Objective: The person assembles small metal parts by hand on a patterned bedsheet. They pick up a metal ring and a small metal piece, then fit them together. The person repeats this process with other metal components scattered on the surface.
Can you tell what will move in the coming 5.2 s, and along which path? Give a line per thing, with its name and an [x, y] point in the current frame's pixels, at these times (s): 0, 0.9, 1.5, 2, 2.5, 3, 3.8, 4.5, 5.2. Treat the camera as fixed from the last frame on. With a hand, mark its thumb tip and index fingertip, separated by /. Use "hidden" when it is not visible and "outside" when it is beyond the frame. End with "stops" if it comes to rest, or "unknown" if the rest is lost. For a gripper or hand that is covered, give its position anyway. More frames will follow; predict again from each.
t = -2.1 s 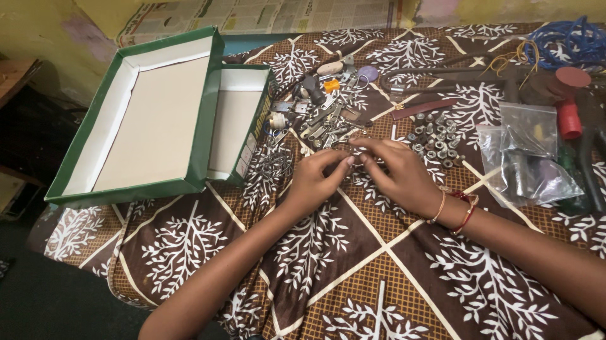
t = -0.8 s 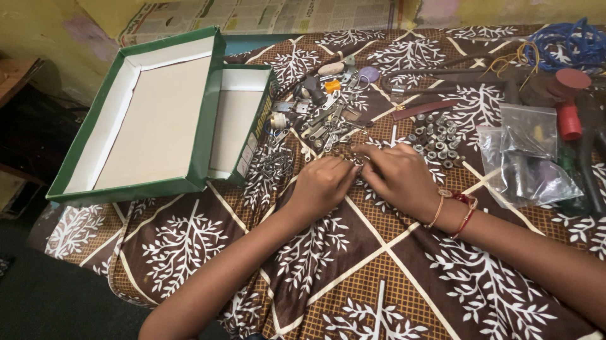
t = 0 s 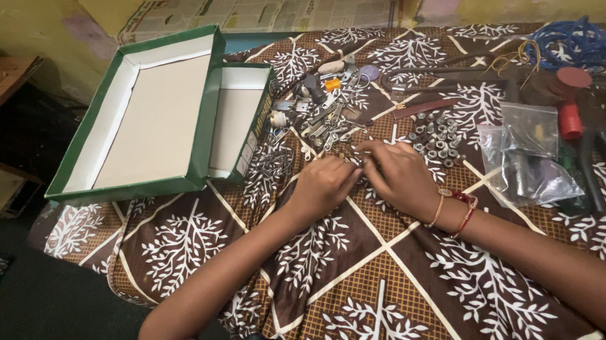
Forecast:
small metal ring: [359, 161] [357, 157] [354, 158] [353, 160] [352, 160] [352, 161] [353, 161] [354, 160] [330, 138]
left hand: [358, 173]/[351, 173] [363, 173]/[353, 158] [351, 167]/[352, 159] [349, 170]/[351, 165] [351, 171]/[350, 169] [351, 172]/[351, 168] [352, 173]/[352, 167] [350, 169]/[353, 164] [329, 145]/[334, 135]
right hand: [366, 161]/[361, 149] [364, 159]/[363, 147] [360, 162]/[354, 150] [357, 164]/[356, 159] [358, 164]/[351, 161] [356, 165]/[351, 161] [357, 165]/[353, 163] [357, 164]/[347, 153] [368, 149]/[358, 141]

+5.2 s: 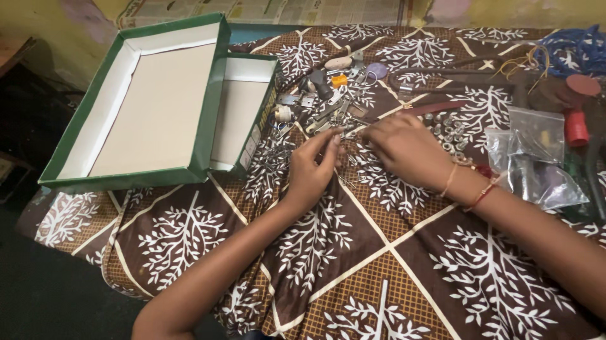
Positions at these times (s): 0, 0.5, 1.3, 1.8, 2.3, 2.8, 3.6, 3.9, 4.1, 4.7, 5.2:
small metal ring: [339, 134] [330, 133] [345, 143] [352, 146] [355, 149] [356, 149] [359, 149] [360, 152] [363, 152] [362, 159] [354, 158]
small metal piece: hidden hidden hidden hidden hidden [365, 137] [364, 144] [363, 143] [365, 144] [360, 152] hidden
left hand: [338, 141]/[343, 131] [329, 136]/[337, 140] [344, 145]/[350, 151] [349, 151]/[356, 151] [352, 152]/[360, 159] [352, 152]/[361, 161] [354, 154]/[363, 159] [356, 156]/[363, 165] [358, 159]/[364, 152] [361, 167]/[365, 163] [355, 166]/[362, 160]
right hand: [375, 147]/[366, 138] [378, 150]/[366, 133] [375, 140]/[385, 135] [371, 149]/[370, 137] [371, 150]/[371, 140] [375, 146]/[375, 138] [370, 148]/[366, 138] [369, 146]/[366, 141] [369, 144]/[367, 143] [364, 153]/[362, 152] [356, 163]/[363, 155]

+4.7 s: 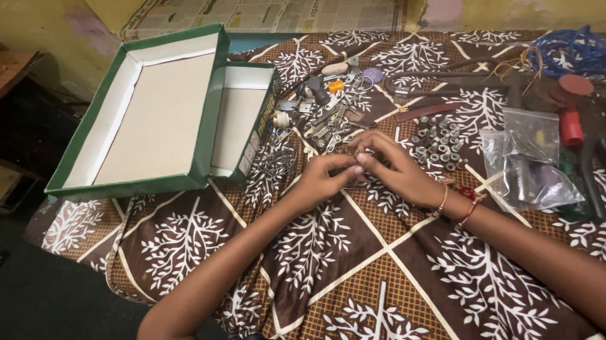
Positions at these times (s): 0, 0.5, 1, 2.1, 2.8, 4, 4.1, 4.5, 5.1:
small metal ring: [360, 163] [352, 162] [353, 162] [353, 163] [353, 161] [355, 161] [352, 157] [284, 128] [291, 128]
left hand: [359, 170]/[363, 167] [353, 170]/[360, 164] [354, 169]/[357, 166] [355, 171]/[360, 168] [355, 171]/[359, 168] [356, 168]/[360, 163] [352, 158]/[354, 157] [284, 132]/[295, 129] [294, 132]/[303, 135]
right hand: [361, 158]/[359, 156] [353, 167]/[361, 159] [357, 166]/[361, 161] [359, 166]/[361, 162] [359, 165]/[361, 162] [362, 164]/[357, 155] [371, 152]/[365, 125] [371, 154]/[361, 136] [351, 133]/[351, 130]

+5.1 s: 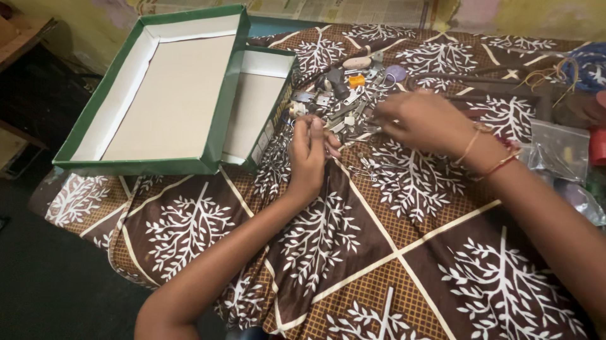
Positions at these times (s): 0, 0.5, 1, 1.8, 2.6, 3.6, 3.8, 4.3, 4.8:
small metal ring: [313, 118] [318, 119] [323, 121] [328, 123] [359, 137] [376, 164] [375, 163] [374, 163] [373, 158]
thin metal clip: hidden [389, 96] [394, 90] [397, 95] [382, 132] [392, 142] stops
left hand: [317, 123]/[325, 126] [323, 123]/[330, 128] [329, 126]/[335, 130] [331, 127]/[336, 131] [354, 143]/[360, 144] [374, 168]/[373, 173] [372, 167]/[373, 174] [373, 169]/[372, 175] [369, 159]/[372, 169]
right hand: [375, 128]/[375, 125] [401, 101]/[398, 97] [401, 93]/[396, 97] [409, 98]/[394, 88] [392, 128]/[390, 129] [400, 146]/[401, 139] [400, 149]/[399, 143] [400, 148]/[396, 140] [399, 147]/[401, 139]

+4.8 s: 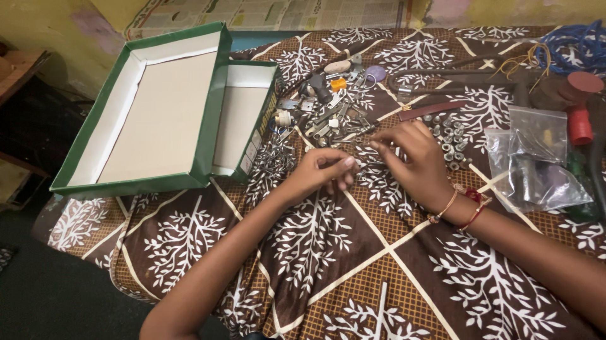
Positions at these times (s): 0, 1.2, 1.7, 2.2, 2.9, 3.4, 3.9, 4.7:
small metal ring: [354, 160] [350, 170] [359, 167] [364, 162] [367, 163] [361, 167] [356, 179] [357, 173]
thin metal clip: [369, 142] [369, 149] [367, 149] [363, 156] [368, 156] hidden hidden hidden
left hand: [350, 161]/[355, 170] [346, 172]/[357, 177] [354, 171]/[359, 178] [364, 169]/[363, 137] [360, 171]/[366, 170] [359, 174]/[366, 184] [354, 186]/[352, 199] [356, 181]/[358, 194]
right hand: [377, 147]/[378, 139] [373, 154]/[373, 148] [373, 156]/[375, 144] [366, 163]/[365, 157] [370, 159]/[360, 154] [366, 167]/[347, 149] [361, 184]/[354, 178] [363, 172]/[355, 172]

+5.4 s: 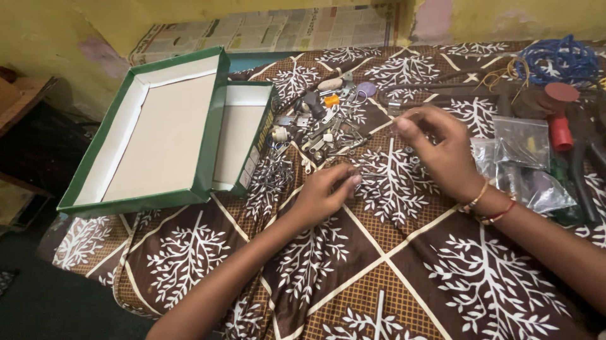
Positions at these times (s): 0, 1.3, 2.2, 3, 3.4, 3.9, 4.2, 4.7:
small metal ring: [394, 120] [496, 120] hidden hidden hidden hidden hidden hidden
flat metal bracket: [347, 76] [347, 76] hidden hidden hidden [332, 83] hidden hidden
left hand: [358, 180]/[359, 178] [343, 127]/[343, 132] [356, 112]/[347, 113] [361, 98]/[352, 102] [359, 99]/[354, 106] [335, 103]/[332, 96] [318, 159]/[321, 130] [327, 168]/[326, 132]
right hand: [402, 125]/[399, 126] [510, 128]/[501, 122] [494, 111]/[498, 99] [499, 87]/[503, 77] [515, 75]/[514, 73] [487, 81]/[490, 72] [386, 125]/[379, 115] [347, 164]/[341, 158]

